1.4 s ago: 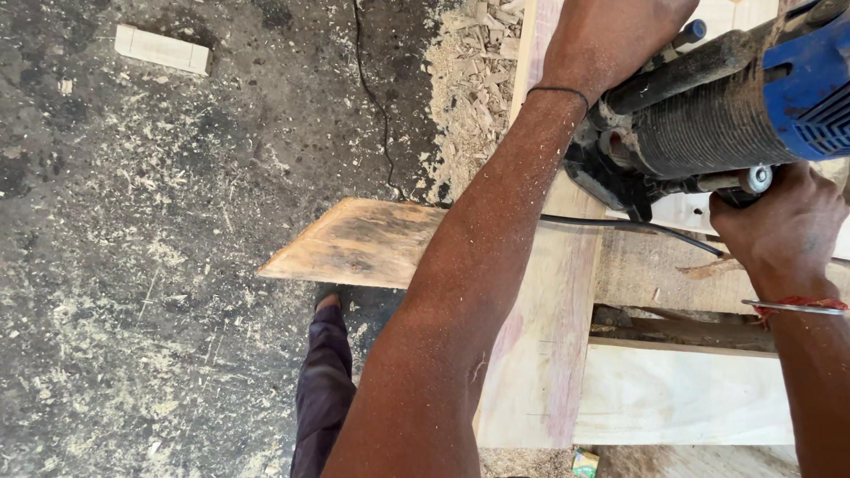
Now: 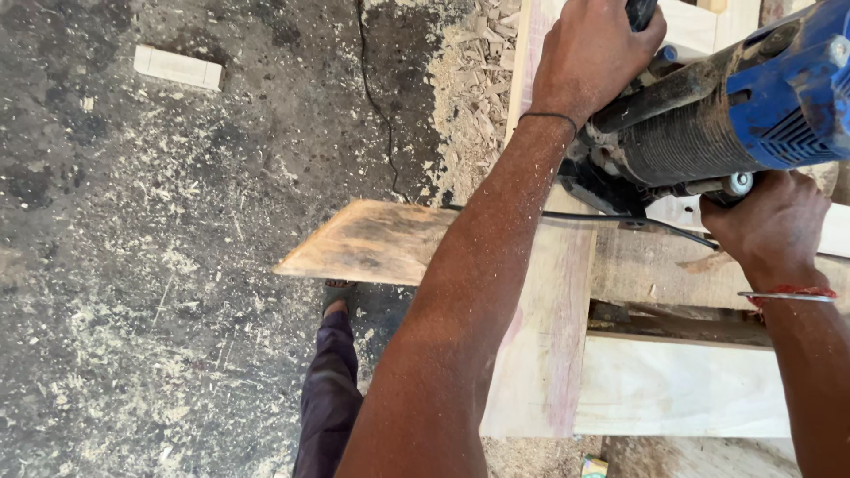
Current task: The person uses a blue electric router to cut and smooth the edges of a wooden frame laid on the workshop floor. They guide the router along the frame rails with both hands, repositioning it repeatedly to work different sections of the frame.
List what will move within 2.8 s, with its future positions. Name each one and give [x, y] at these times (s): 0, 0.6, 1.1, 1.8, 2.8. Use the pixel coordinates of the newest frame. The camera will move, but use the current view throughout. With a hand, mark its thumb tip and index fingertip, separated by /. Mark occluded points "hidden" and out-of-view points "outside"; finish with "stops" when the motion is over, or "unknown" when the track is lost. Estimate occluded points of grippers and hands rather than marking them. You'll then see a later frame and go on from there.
blue and black electric router: [704, 126] [704, 115] [703, 108] [705, 96] [704, 78]
left hand: [655, 18]/outside [666, 5]/[642, 21] [661, 13]/[632, 25] [660, 7]/[628, 17] outside
right hand: [714, 192]/[745, 195] [714, 180]/[751, 153] [716, 171]/[737, 156] [712, 159]/[737, 142] [712, 140]/[735, 129]

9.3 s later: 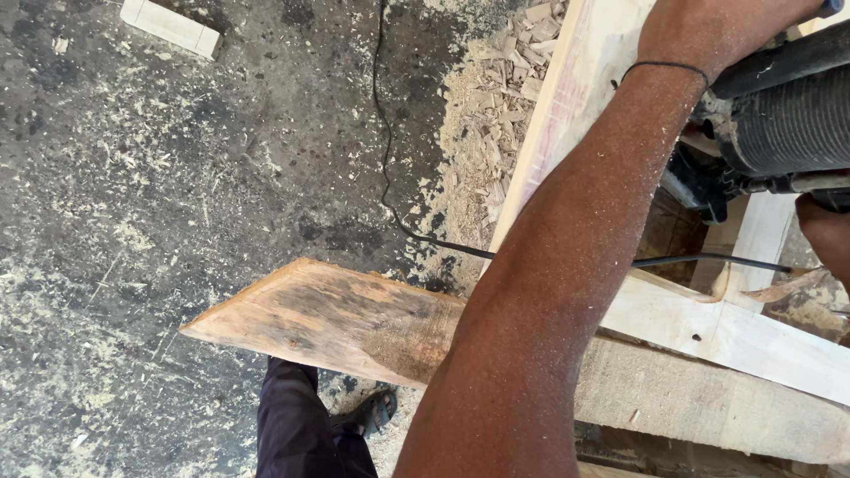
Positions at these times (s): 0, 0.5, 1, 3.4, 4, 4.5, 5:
blue and black electric router: [786, 122] [793, 130] [804, 135] [844, 176] outside [839, 162] [843, 159]
right hand: [795, 184]/[799, 180] [799, 187]/[802, 190] [810, 200]/[817, 197] [828, 244]/[847, 232] [824, 233]/outside [818, 243]/outside [821, 238]/outside

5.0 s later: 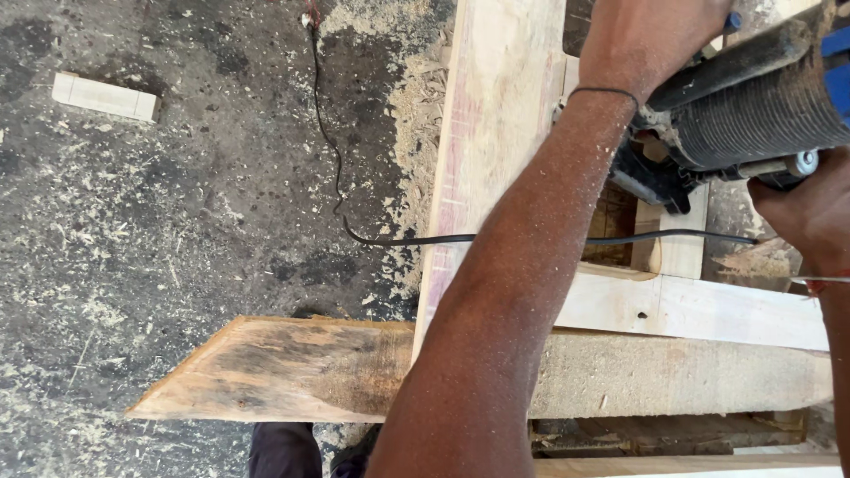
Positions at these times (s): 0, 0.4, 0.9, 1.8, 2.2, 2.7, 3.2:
blue and black electric router: [754, 113] [765, 119] [766, 119] [766, 129] [768, 133] [770, 124] [771, 121]
left hand: outside outside outside outside [755, 7]/outside outside outside

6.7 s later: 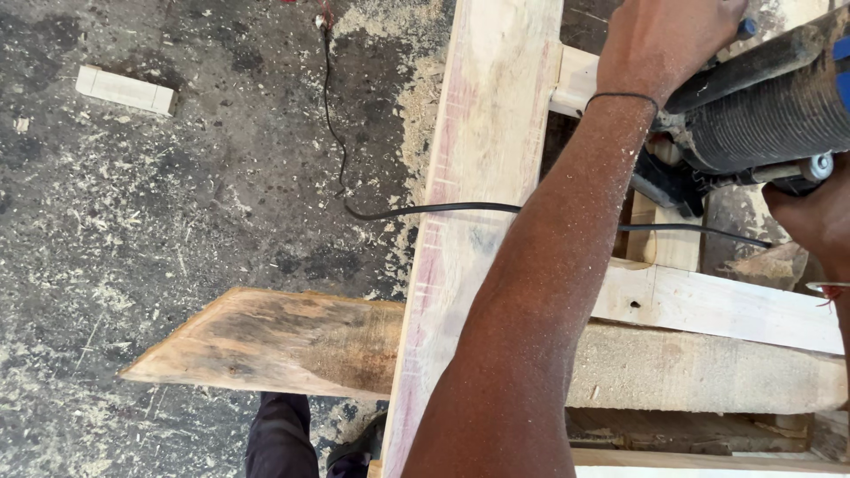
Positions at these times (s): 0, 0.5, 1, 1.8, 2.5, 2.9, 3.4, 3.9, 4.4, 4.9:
blue and black electric router: [768, 119] [775, 138] [779, 145] [766, 155] [760, 160] [762, 161] [758, 163] [757, 171] [761, 188] [761, 199]
right hand: [775, 196]/[785, 180] [777, 207]/[787, 191] [771, 220]/[786, 203] [764, 223]/[787, 206] [758, 219]/[782, 196] [756, 222]/[783, 188] [753, 221]/[772, 189] [752, 229]/[780, 199] [753, 248]/[782, 214] [752, 255]/[776, 231]

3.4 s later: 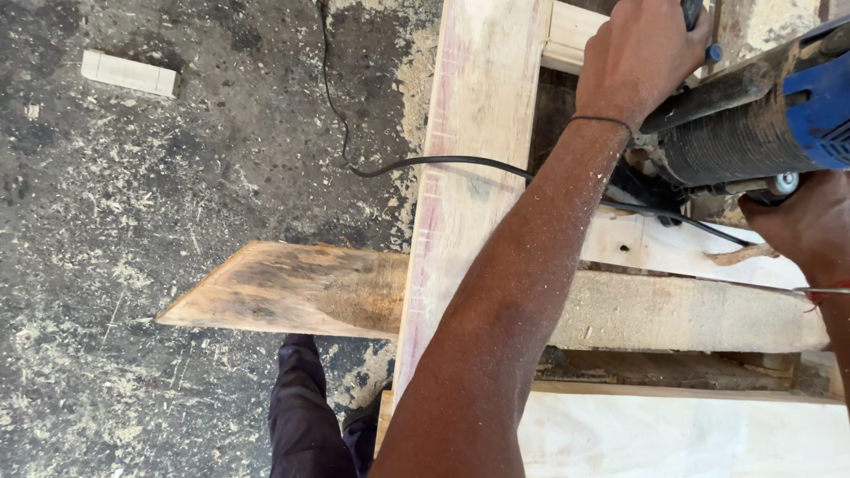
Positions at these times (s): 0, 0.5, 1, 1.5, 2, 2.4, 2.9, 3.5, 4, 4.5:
blue and black electric router: [744, 137] [743, 145] [745, 161] [745, 172] [748, 184] [745, 193] [746, 162] [753, 155] [751, 188] [753, 193]
left hand: [707, 19]/[675, 14] [700, 25]/outside [708, 38]/[680, 16] [706, 59]/[683, 25] [715, 64]/[692, 34] [723, 69]/[698, 41] [743, 21]/[718, 28] [745, 16]/[714, 24] [734, 55]/[705, 32] [742, 59]/[714, 58]
right hand: [739, 193]/[757, 162] [737, 201]/[765, 171] [738, 219]/[765, 186] [737, 225]/[760, 202] [737, 237]/[760, 214] [726, 234]/[749, 211] [725, 222]/[747, 197] [733, 231]/[758, 204] [742, 244]/[768, 219] [752, 254]/[779, 242]

